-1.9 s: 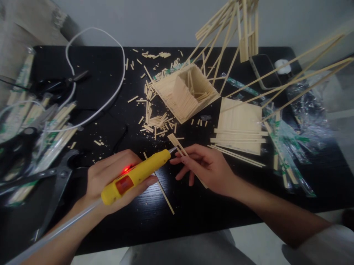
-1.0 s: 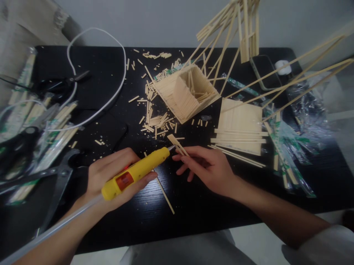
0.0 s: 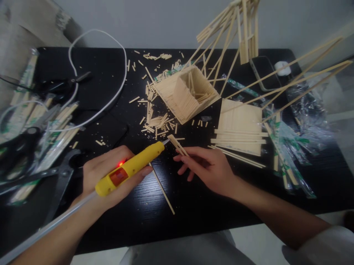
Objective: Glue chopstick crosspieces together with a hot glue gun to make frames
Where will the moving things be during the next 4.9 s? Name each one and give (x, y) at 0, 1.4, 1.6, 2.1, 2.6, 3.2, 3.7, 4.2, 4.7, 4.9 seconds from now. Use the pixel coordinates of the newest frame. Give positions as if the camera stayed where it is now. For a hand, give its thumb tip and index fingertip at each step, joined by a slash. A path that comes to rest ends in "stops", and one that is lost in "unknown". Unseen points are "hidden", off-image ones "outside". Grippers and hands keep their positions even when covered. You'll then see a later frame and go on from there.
yellow hot glue gun: (130, 168) (138, 175) (135, 173) (145, 175) (144, 172) (146, 174) (141, 171) (141, 171) (147, 178) (149, 182)
narrow slotted chopstick frame: (188, 159) (189, 163) (191, 163) (192, 166) (192, 166) (192, 164) (193, 165) (191, 165) (185, 159) (185, 159)
left hand: (146, 165)/(136, 170) (156, 173)/(140, 175) (150, 169)/(143, 165) (158, 171)/(153, 161) (155, 168)/(150, 161) (154, 167)/(151, 161) (151, 164)/(148, 160) (152, 166)/(149, 160) (150, 171)/(150, 166) (149, 173)/(151, 168)

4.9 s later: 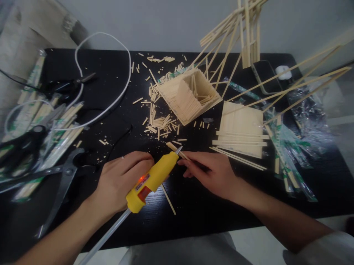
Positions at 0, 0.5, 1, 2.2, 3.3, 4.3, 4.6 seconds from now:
yellow hot glue gun: (152, 181) (141, 175) (138, 173) (140, 171) (136, 168) (141, 168) (148, 176)
left hand: (152, 173)/(154, 168) (153, 168)/(148, 161) (152, 167)/(148, 159) (151, 165)/(147, 158) (149, 163)/(144, 156) (147, 160)/(145, 158) (156, 166)/(149, 163)
right hand: (184, 164)/(175, 156) (183, 160)/(177, 162) (184, 162)/(178, 164) (185, 160)/(179, 163) (183, 161)/(178, 163) (182, 156)/(179, 160) (183, 158)/(180, 161)

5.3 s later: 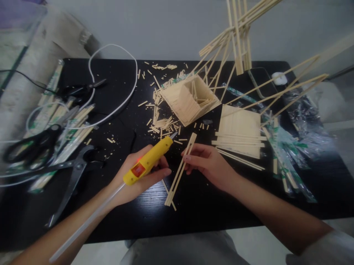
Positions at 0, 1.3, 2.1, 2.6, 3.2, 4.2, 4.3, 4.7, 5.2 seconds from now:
yellow hot glue gun: (148, 160) (142, 153) (133, 143) (122, 142) (127, 139) (153, 173) (154, 173) (153, 174) (145, 174)
narrow slotted chopstick frame: (181, 169) (181, 174) (185, 170) (185, 170) (187, 167) (189, 160) stops
left hand: (169, 169)/(163, 166) (169, 164)/(161, 161) (154, 147)/(153, 152) (145, 143)/(134, 149) (142, 142)/(139, 153) (163, 169)/(158, 166) (162, 171)/(157, 165) (159, 169)/(157, 165) (157, 167)/(154, 166)
right hand: (182, 157)/(182, 155) (178, 165)/(179, 168) (180, 156)/(180, 166) (179, 154)/(180, 164) (182, 152)/(181, 161) (186, 159)/(184, 161) stops

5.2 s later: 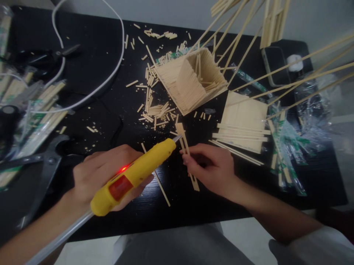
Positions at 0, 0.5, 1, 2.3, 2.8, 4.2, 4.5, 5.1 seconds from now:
yellow hot glue gun: (134, 176) (141, 173) (138, 172) (136, 169) (135, 171) (139, 173) (132, 170) (137, 171)
narrow slotted chopstick frame: (187, 157) (188, 158) (189, 158) (190, 156) (189, 157) (189, 157) (189, 151) (191, 144)
right hand: (184, 155)/(180, 157) (182, 158)/(181, 158) (182, 157)/(180, 159) (184, 155)/(182, 156) (183, 157)/(180, 157) (183, 156)/(179, 156) (186, 142)/(179, 148) (189, 139)/(185, 139)

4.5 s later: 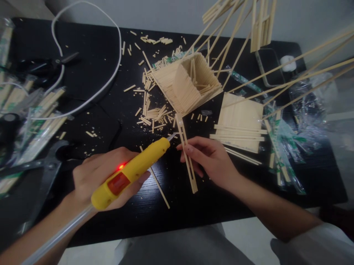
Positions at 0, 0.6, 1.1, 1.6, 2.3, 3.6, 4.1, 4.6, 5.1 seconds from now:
yellow hot glue gun: (131, 173) (135, 173) (136, 172) (136, 172) (141, 175) (135, 180) (135, 180) (136, 182) (137, 184)
narrow slotted chopstick frame: (186, 153) (188, 146) (191, 150) (186, 159) (184, 164) stops
left hand: (144, 166)/(141, 161) (145, 168)/(144, 163) (146, 166)/(144, 163) (147, 165)/(144, 163) (153, 172)/(147, 167) (149, 172)/(144, 170) (148, 171)/(143, 169) (148, 175)/(145, 172) (146, 176)/(146, 171)
right hand: (182, 144)/(177, 150) (186, 141)/(182, 141) (191, 138)/(176, 142) (181, 150)/(174, 150) (174, 162)/(169, 165) (175, 165)/(165, 163) (176, 166)/(166, 165) (176, 166)/(164, 163) (175, 167)/(171, 174)

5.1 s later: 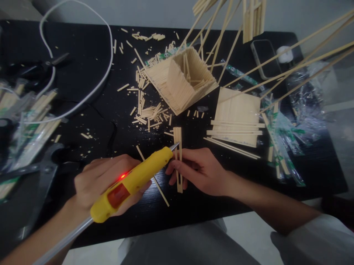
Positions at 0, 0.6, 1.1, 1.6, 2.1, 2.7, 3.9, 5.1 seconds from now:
right hand: (171, 165)/(167, 172) (171, 164)/(161, 163) (172, 163)/(161, 159) (172, 163)/(163, 163) (172, 165)/(169, 174) (172, 165)/(160, 166) (173, 163)/(159, 163) (173, 163)/(159, 158)

